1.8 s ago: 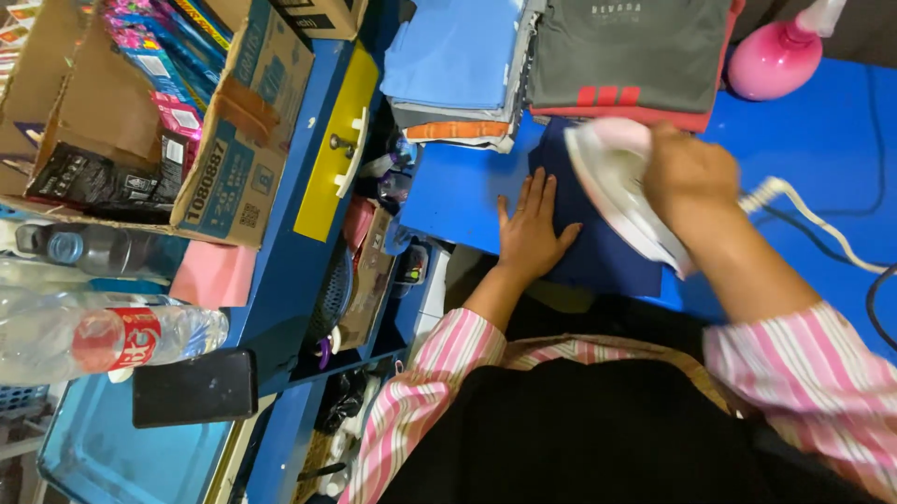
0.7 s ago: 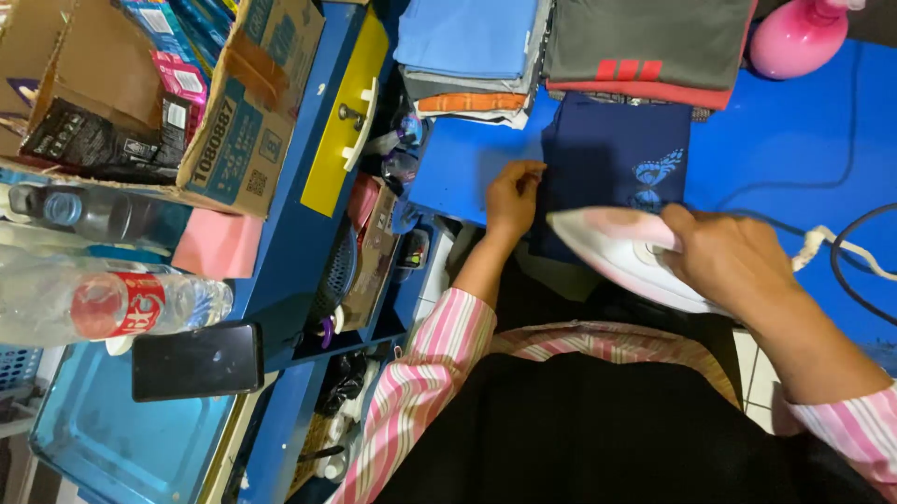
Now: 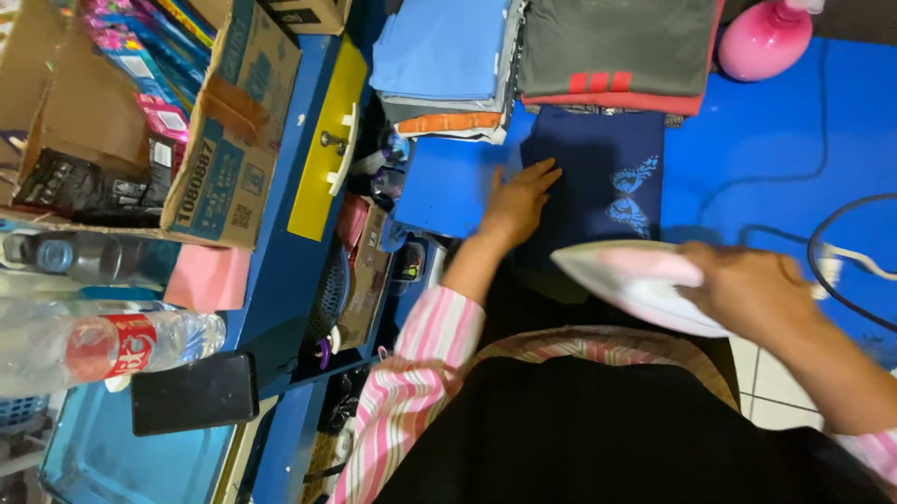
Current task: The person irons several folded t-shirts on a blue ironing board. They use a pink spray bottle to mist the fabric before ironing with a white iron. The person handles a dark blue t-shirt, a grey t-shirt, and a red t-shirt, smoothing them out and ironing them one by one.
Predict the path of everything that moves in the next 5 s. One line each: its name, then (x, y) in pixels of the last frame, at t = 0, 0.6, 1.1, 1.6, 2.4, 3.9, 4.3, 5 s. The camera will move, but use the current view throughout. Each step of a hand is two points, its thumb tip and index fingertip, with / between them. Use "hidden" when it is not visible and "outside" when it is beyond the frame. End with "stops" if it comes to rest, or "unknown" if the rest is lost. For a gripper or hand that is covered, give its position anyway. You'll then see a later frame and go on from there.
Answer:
pink and white iron: (645, 284) (625, 154) (594, 182) (576, 200) (641, 167) (760, 184) (760, 184) (742, 189)
dark blue t-shirt: (596, 185) (596, 185) (596, 185) (596, 185) (596, 185) (597, 140) (594, 177) (591, 185)
left hand: (540, 200)/(560, 172) (597, 209)/(558, 162) (538, 221)/(533, 200) (506, 206)/(508, 190) (573, 216)/(554, 172) (491, 117)/(551, 110) (565, 185)/(535, 141) (549, 200)/(533, 166)
right hand: (683, 296)/(690, 265) (654, 116)/(664, 122) (631, 161)/(626, 147) (596, 177)/(605, 160) (679, 127)/(684, 135) (630, 208)/(619, 182) (596, 193)/(597, 161) (752, 166)/(790, 142)

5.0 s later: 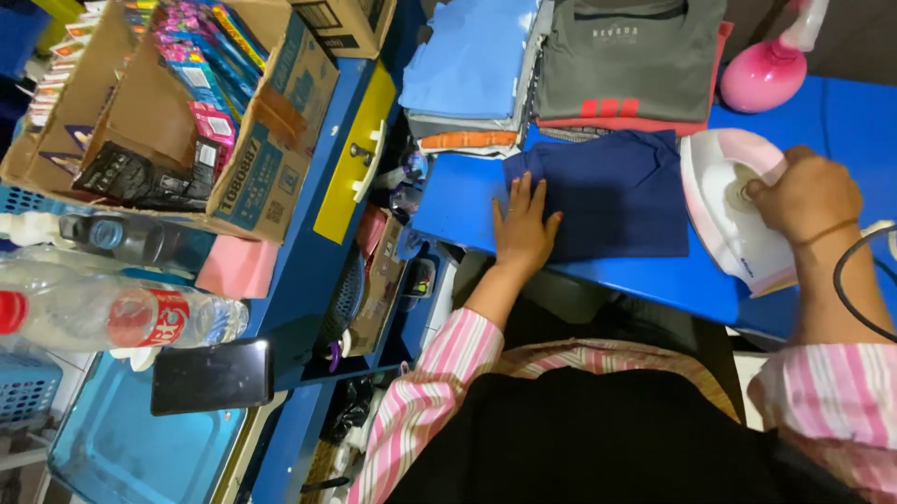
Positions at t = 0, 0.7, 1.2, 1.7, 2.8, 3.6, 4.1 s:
pink and white iron: (740, 207) (617, 168) (699, 246) (682, 194) (607, 210) (567, 234) (644, 211)
left hand: (557, 214)/(542, 182) (575, 210)/(543, 171) (601, 213)/(582, 168) (621, 222)/(605, 180) (537, 232)/(520, 201) (504, 240)/(501, 238) (570, 221)/(547, 183)
right hand: (750, 188)/(786, 167) (631, 141)/(643, 125) (708, 230)/(735, 208) (698, 175)/(721, 160) (622, 188)/(642, 170) (573, 202)/(577, 202) (672, 199)/(683, 178)

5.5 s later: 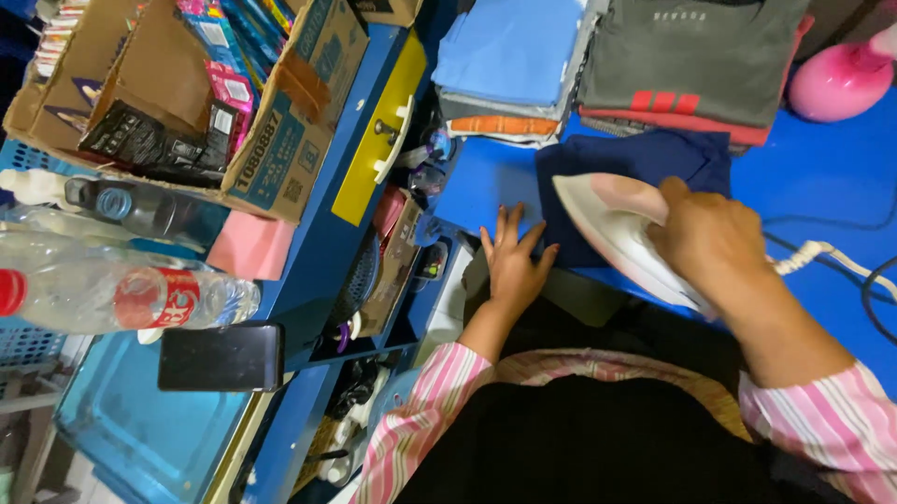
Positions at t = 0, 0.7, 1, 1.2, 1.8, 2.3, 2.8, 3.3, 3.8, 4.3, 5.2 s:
pink and white iron: (634, 235) (620, 269) (697, 246) (696, 200) (780, 249) (758, 218) (663, 221) (673, 213) (721, 192) (792, 259) (840, 233)
dark blue t-shirt: (631, 165) (631, 165) (631, 165) (631, 165) (631, 165) (631, 165) (631, 165) (631, 165) (631, 165) (631, 165) (644, 213)
left hand: (556, 249)/(544, 226) (548, 249)/(540, 247) (603, 205)/(596, 168) (623, 216)/(609, 171) (640, 217)/(626, 170) (671, 234)/(659, 182) (591, 208)/(570, 170) (592, 207)/(573, 170) (661, 234)/(643, 180) (640, 228)/(637, 184) (574, 232)/(562, 181)
right hand: (660, 225)/(674, 210) (642, 253)/(636, 244) (708, 240)/(727, 215) (730, 191)/(726, 168) (785, 241)/(819, 221) (777, 212)/(789, 194) (681, 207)/(696, 199) (702, 203)/(710, 186) (757, 181)/(763, 167) (805, 238)/(845, 231) (659, 247)/(674, 204)

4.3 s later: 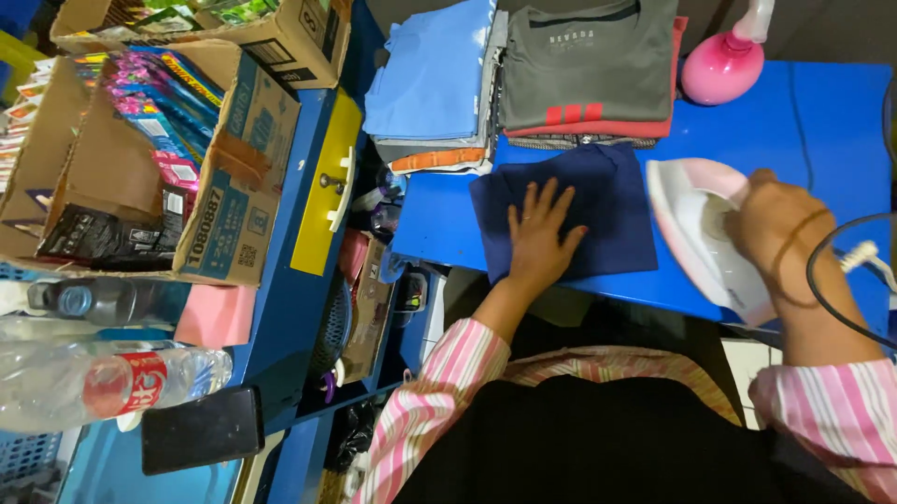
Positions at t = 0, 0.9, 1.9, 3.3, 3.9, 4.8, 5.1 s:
pink and white iron: (712, 234) (747, 202) stops
dark blue t-shirt: (575, 213) (563, 224) (417, 73) (427, 66) stops
grey t-shirt with red stripes: (589, 64) (589, 64) (589, 64) (576, 151) (603, 203) (551, 205) (575, 211)
left hand: (582, 229)/(571, 190) (523, 244)/(504, 199) (439, 118)/(407, 98) (536, 171)/(556, 174) (518, 207)/(499, 190) (512, 218)/(492, 174) (491, 212)/(458, 176)
right hand: (727, 212)/(760, 198) (607, 242)/(612, 201) (418, 38)/(417, 20) (563, 195)/(560, 193) (617, 196)/(616, 185) (631, 175)/(634, 161) (665, 188)/(660, 146)

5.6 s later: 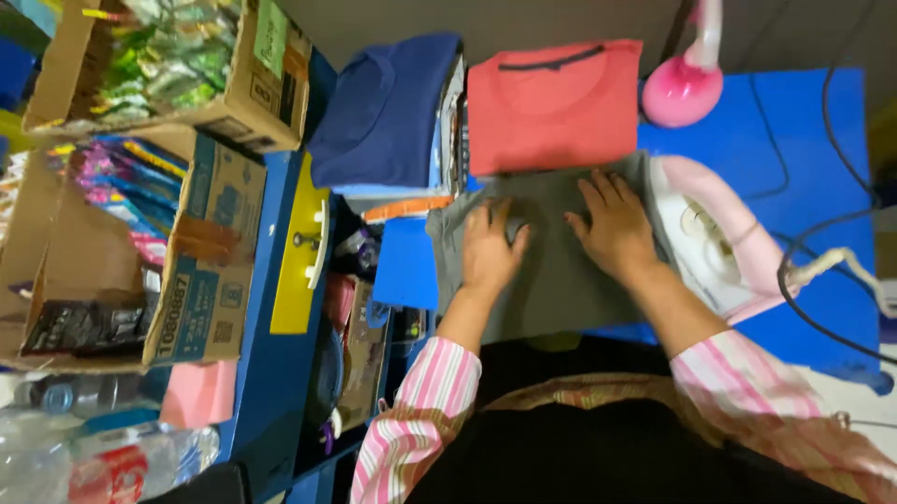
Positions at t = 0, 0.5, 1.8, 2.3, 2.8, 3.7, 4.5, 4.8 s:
pink spray bottle: (684, 84) (684, 84) (684, 84) (684, 84) (684, 84) (684, 84) (651, 82) (599, 219)
left hand: (528, 230)/(509, 198) (539, 252)/(521, 205) (517, 227)/(494, 193) (513, 226)/(496, 191) (576, 244)/(556, 199) (509, 262)/(482, 228) (562, 251)/(542, 209) (561, 250)/(540, 207)
right hand: (568, 215)/(584, 182) (556, 241)/(561, 199) (542, 206)/(540, 176) (609, 187)/(623, 151) (590, 216)/(605, 163) (584, 292)/(592, 242) (656, 84)/(676, 70) (606, 198)/(624, 149)

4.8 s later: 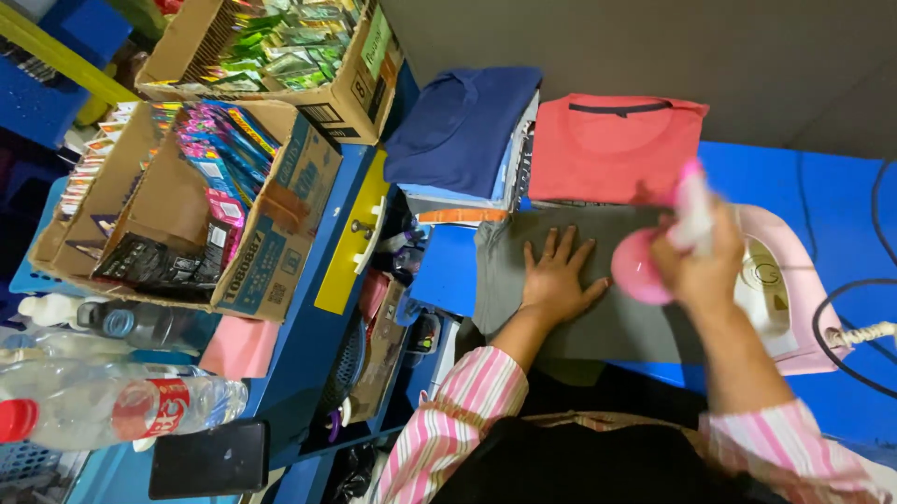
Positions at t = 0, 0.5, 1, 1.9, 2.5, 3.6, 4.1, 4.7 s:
pink and white iron: (775, 287) (775, 287) (775, 287) (775, 287) (775, 287) (746, 280) (600, 246) (652, 298)
pink spray bottle: (659, 255) (652, 340) (707, 386) (657, 353) (737, 150) (745, 152) stops
left hand: (607, 283)/(591, 241) (552, 264)/(536, 234) (552, 261)/(534, 232) (567, 257)/(552, 224) (627, 305)/(613, 250) (565, 277)/(541, 242) (557, 278)/(535, 239) (574, 263)/(561, 224)
right hand: (667, 238)/(692, 195) (624, 320)/(619, 292) (686, 351)/(670, 318) (634, 327)/(627, 278) (756, 103)/(823, 82) (795, 282)/(815, 259) (631, 221)/(622, 221) (682, 293)/(693, 272)

